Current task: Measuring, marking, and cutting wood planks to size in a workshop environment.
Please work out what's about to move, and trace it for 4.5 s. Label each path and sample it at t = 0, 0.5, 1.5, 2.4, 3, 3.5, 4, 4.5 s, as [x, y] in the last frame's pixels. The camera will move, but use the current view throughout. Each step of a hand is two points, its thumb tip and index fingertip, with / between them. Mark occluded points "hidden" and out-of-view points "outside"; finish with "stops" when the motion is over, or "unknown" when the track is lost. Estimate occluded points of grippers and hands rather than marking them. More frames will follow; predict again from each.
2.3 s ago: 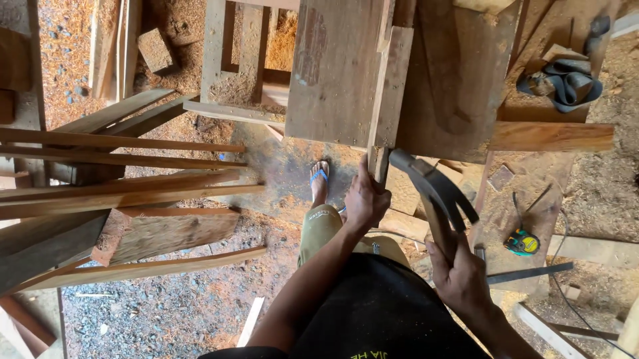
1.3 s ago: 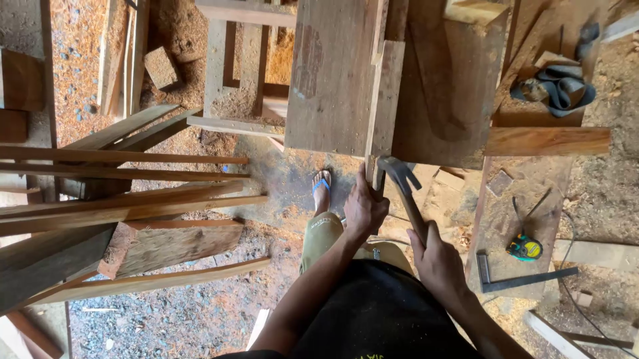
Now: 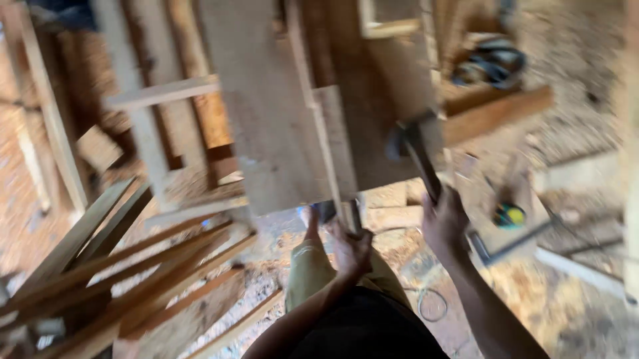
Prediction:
claw hammer: [421, 160] [420, 113] [427, 119] stops
metal try square: [507, 247] [507, 247] hidden outside outside outside [492, 168] [502, 180]
left hand: [370, 233]/[347, 216] [367, 237]/[353, 231] [379, 227]/[366, 225] outside outside outside [458, 164]/[483, 135] [365, 245]/[331, 219]
right hand: [424, 197]/[439, 189] [445, 139]/[444, 134] unknown

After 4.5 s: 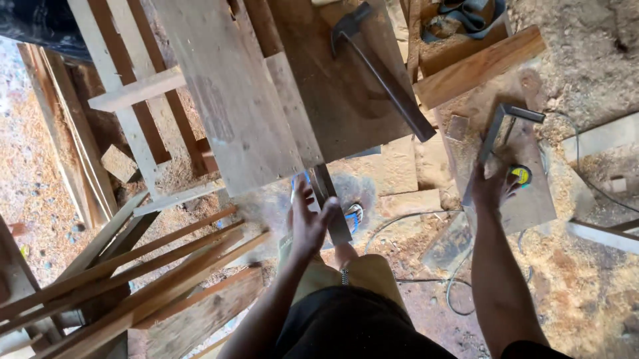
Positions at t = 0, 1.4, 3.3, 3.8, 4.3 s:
claw hammer: [381, 74] [372, 215] [504, 132] [484, 123] [484, 123]
metal try square: [492, 135] [510, 118] stops
left hand: [332, 201]/[302, 180] [345, 195]/[318, 179] unknown
right hand: [478, 161]/[503, 163] [398, 246]/[413, 244] [485, 154]/[505, 154] [420, 55]/[457, 40] outside

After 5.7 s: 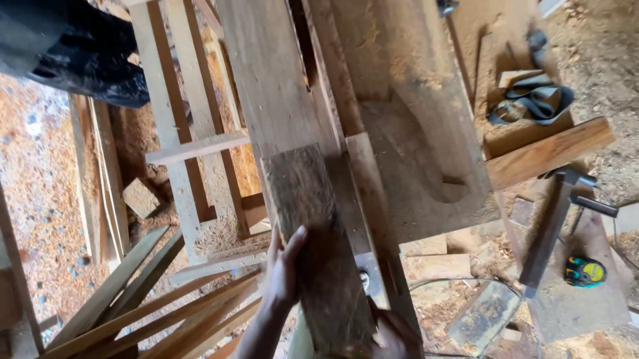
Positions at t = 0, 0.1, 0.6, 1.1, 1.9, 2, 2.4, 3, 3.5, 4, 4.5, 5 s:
thick rough wood block: [319, 249] [322, 229] [274, 179] [239, 182] [235, 192] [235, 191] [257, 201] [287, 187] [316, 192] [316, 176] [321, 168] [314, 145]
left hand: [300, 230]/[296, 214] [312, 219]/[301, 202] [303, 189]/[285, 182] [317, 184]/[311, 177] [309, 189]/[303, 179] [303, 189]/[295, 182] [311, 193]/[300, 183] [312, 195]/[298, 177] [318, 187]/[285, 166] [320, 171]/[286, 152] [321, 161]/[289, 143] [306, 132]/[286, 120]

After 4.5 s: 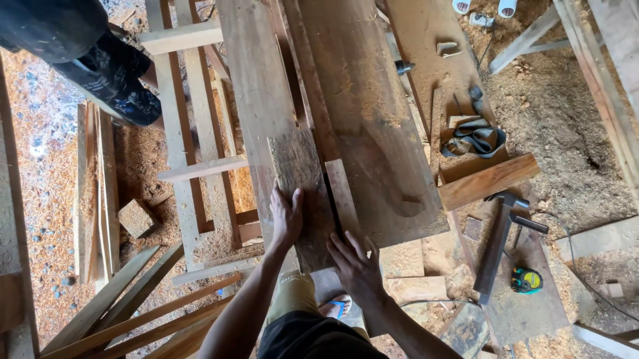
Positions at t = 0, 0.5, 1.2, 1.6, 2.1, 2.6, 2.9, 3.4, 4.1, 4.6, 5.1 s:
thick rough wood block: [304, 201] [299, 180] [301, 176] [304, 173] [305, 169] [303, 160] [303, 158] [302, 157] [300, 149] [299, 147] [298, 141]
left hand: [298, 192]/[274, 179] [287, 171]/[271, 162] [288, 163]/[271, 157] [295, 158]/[276, 152] [296, 155]/[276, 148] [295, 146]/[275, 141] [294, 144]/[274, 139] [293, 141]/[273, 136] [290, 135]/[271, 130] [291, 133]/[271, 128] [289, 127]/[270, 122]
right hand: [333, 270]/[329, 243] [336, 238]/[327, 217] [333, 234]/[326, 209] [332, 234]/[327, 208] [333, 229]/[329, 202] [333, 219]/[326, 192] [334, 215]/[325, 189] [333, 213]/[325, 185] [331, 206]/[324, 178] [328, 205]/[324, 177] [331, 196]/[322, 171]

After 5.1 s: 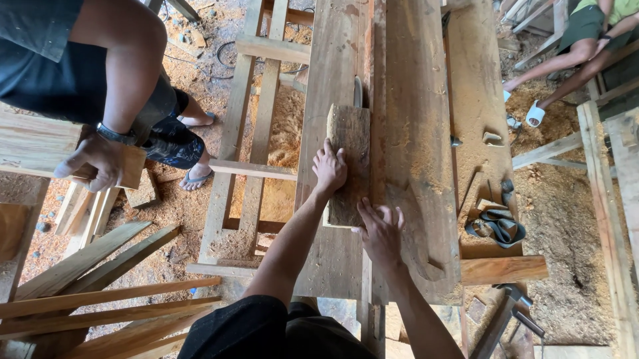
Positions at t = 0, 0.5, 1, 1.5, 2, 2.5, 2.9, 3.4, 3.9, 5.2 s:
thick rough wood block: [347, 166] [349, 155] [352, 148] [359, 154] [355, 154] [354, 152] [359, 149] [359, 149] [358, 150] [358, 144]
wooden push stick: [415, 233] [415, 233] [415, 233] [419, 222] [397, 255] [382, 249] [389, 235] [389, 228] [389, 228] [389, 218]
left hand: [343, 150]/[326, 138] [343, 139]/[327, 128] [349, 204]/[347, 165] [342, 218]/[349, 173] [340, 211]/[347, 174] [340, 213]/[347, 180] [343, 208]/[350, 174] [342, 203]/[348, 174] [343, 203]/[348, 173] [342, 195]/[349, 165]
right hand: [358, 228]/[361, 202] [357, 215]/[362, 189] [364, 214]/[368, 188] [420, 271]/[437, 249] [404, 313]/[402, 297] [388, 290]/[393, 280] [397, 262]/[397, 250] [400, 252]/[401, 245] [401, 252]/[401, 243] [404, 238]/[403, 232]

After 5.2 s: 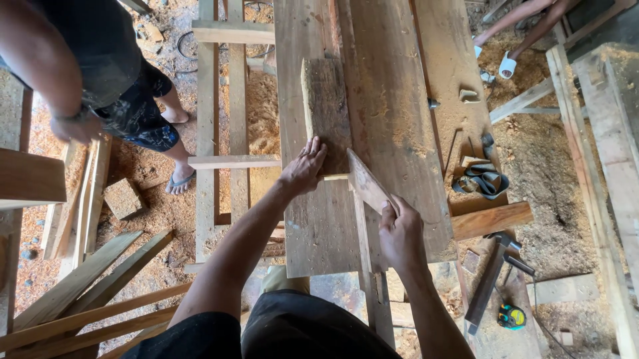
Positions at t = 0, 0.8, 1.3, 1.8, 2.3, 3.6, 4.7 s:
thick rough wood block: [326, 118] [325, 112] [326, 108] [325, 105] [325, 103] [325, 96] [321, 87]
wooden push stick: [369, 186] [369, 178] [371, 174] [369, 169] [370, 166] [369, 157] [366, 144]
left hand: [321, 173]/[322, 141] [321, 171]/[321, 136] [320, 166]/[322, 133] [321, 163]/[321, 130] [322, 162]/[321, 127] [321, 154]/[320, 136] [318, 143]/[319, 124]
right hand: [387, 203]/[385, 198] [385, 195]/[383, 191] [388, 190]/[383, 189] [387, 185]/[384, 183] [387, 180]/[386, 177] [386, 172]/[387, 167] [384, 156]/[384, 153]

